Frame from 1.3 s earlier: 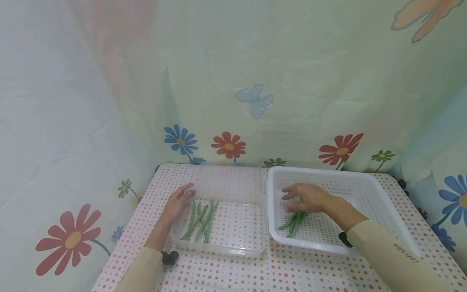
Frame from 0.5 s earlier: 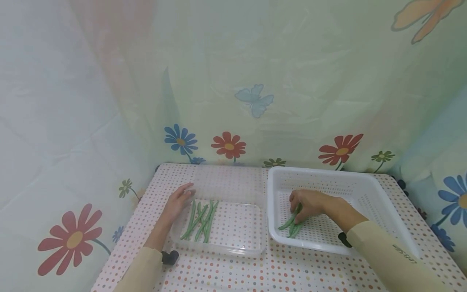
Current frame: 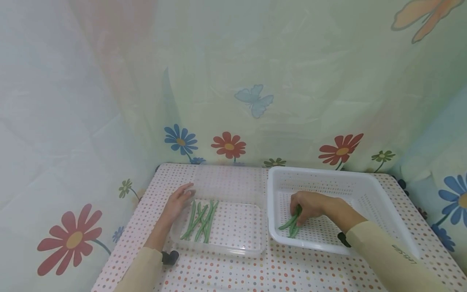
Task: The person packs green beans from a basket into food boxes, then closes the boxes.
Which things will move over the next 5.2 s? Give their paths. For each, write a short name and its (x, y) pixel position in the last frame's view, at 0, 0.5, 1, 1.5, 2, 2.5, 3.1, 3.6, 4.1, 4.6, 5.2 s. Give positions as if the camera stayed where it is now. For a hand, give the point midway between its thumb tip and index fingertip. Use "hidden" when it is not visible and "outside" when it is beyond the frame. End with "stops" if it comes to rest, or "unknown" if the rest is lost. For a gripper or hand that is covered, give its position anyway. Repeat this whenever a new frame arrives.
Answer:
green bean: (292, 219) (292, 221) (289, 212) (291, 202) (290, 189) (277, 186) (263, 182) (243, 189) (230, 201) (211, 208) (207, 217)
right hand: (305, 222) (303, 221) (301, 214) (300, 204) (297, 194) (288, 184) (277, 180) (256, 187) (241, 197) (222, 203) (213, 213)

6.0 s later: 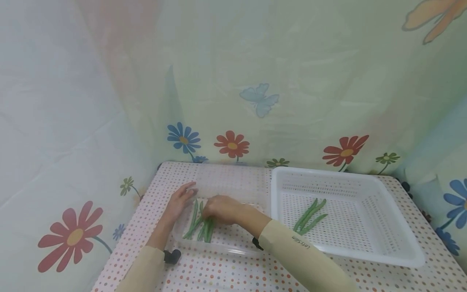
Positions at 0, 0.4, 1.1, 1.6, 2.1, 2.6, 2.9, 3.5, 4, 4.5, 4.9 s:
green bean: (208, 222) (212, 222) (218, 220) stops
green bean: (305, 214) (305, 214) (305, 214) (305, 214) (305, 214) (305, 214) (309, 218) (306, 216) (301, 210) (298, 192) (270, 193)
right hand: (216, 221) (214, 212) (257, 184) (289, 186) (306, 195) (314, 209) (319, 213) (316, 212) (313, 209) (306, 192) (281, 189)

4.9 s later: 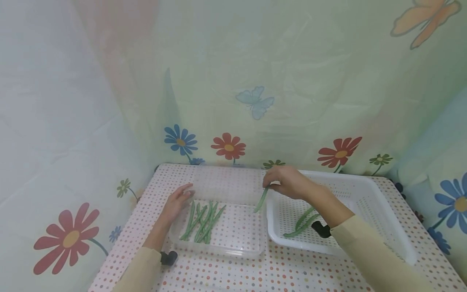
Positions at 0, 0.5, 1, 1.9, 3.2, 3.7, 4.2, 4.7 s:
green bean: (265, 193) (239, 212) (231, 222) (225, 224) stops
right hand: (276, 190) (250, 205) (240, 212) (230, 209) (279, 188) (298, 198) (308, 211) (312, 214)

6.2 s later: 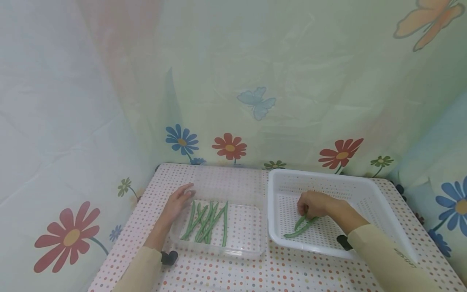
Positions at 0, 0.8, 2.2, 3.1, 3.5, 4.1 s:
green bean: (304, 217) (304, 217) (304, 215) (287, 193) (272, 188) (243, 197)
right hand: (315, 218) (315, 218) (314, 217) (296, 196) (283, 189) (256, 196)

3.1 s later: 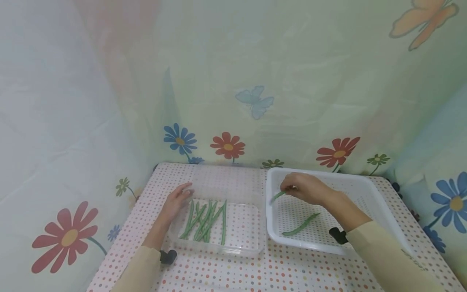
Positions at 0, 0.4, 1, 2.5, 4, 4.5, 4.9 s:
green bean: (285, 191) (270, 187) (242, 196) (219, 216) stops
right hand: (294, 194) (281, 188) (254, 195) (230, 210) (269, 195) (282, 191) (292, 196)

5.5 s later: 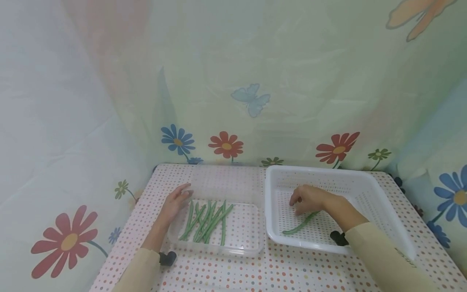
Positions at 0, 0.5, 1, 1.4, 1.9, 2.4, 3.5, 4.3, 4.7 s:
green bean: (302, 225) (302, 225) (301, 225) (301, 225) (301, 224) (295, 216) (261, 194) (232, 214) (225, 218)
right hand: (303, 212) (308, 220) (312, 223) (315, 226) (314, 225) (307, 216) (277, 194) (246, 211) (242, 215)

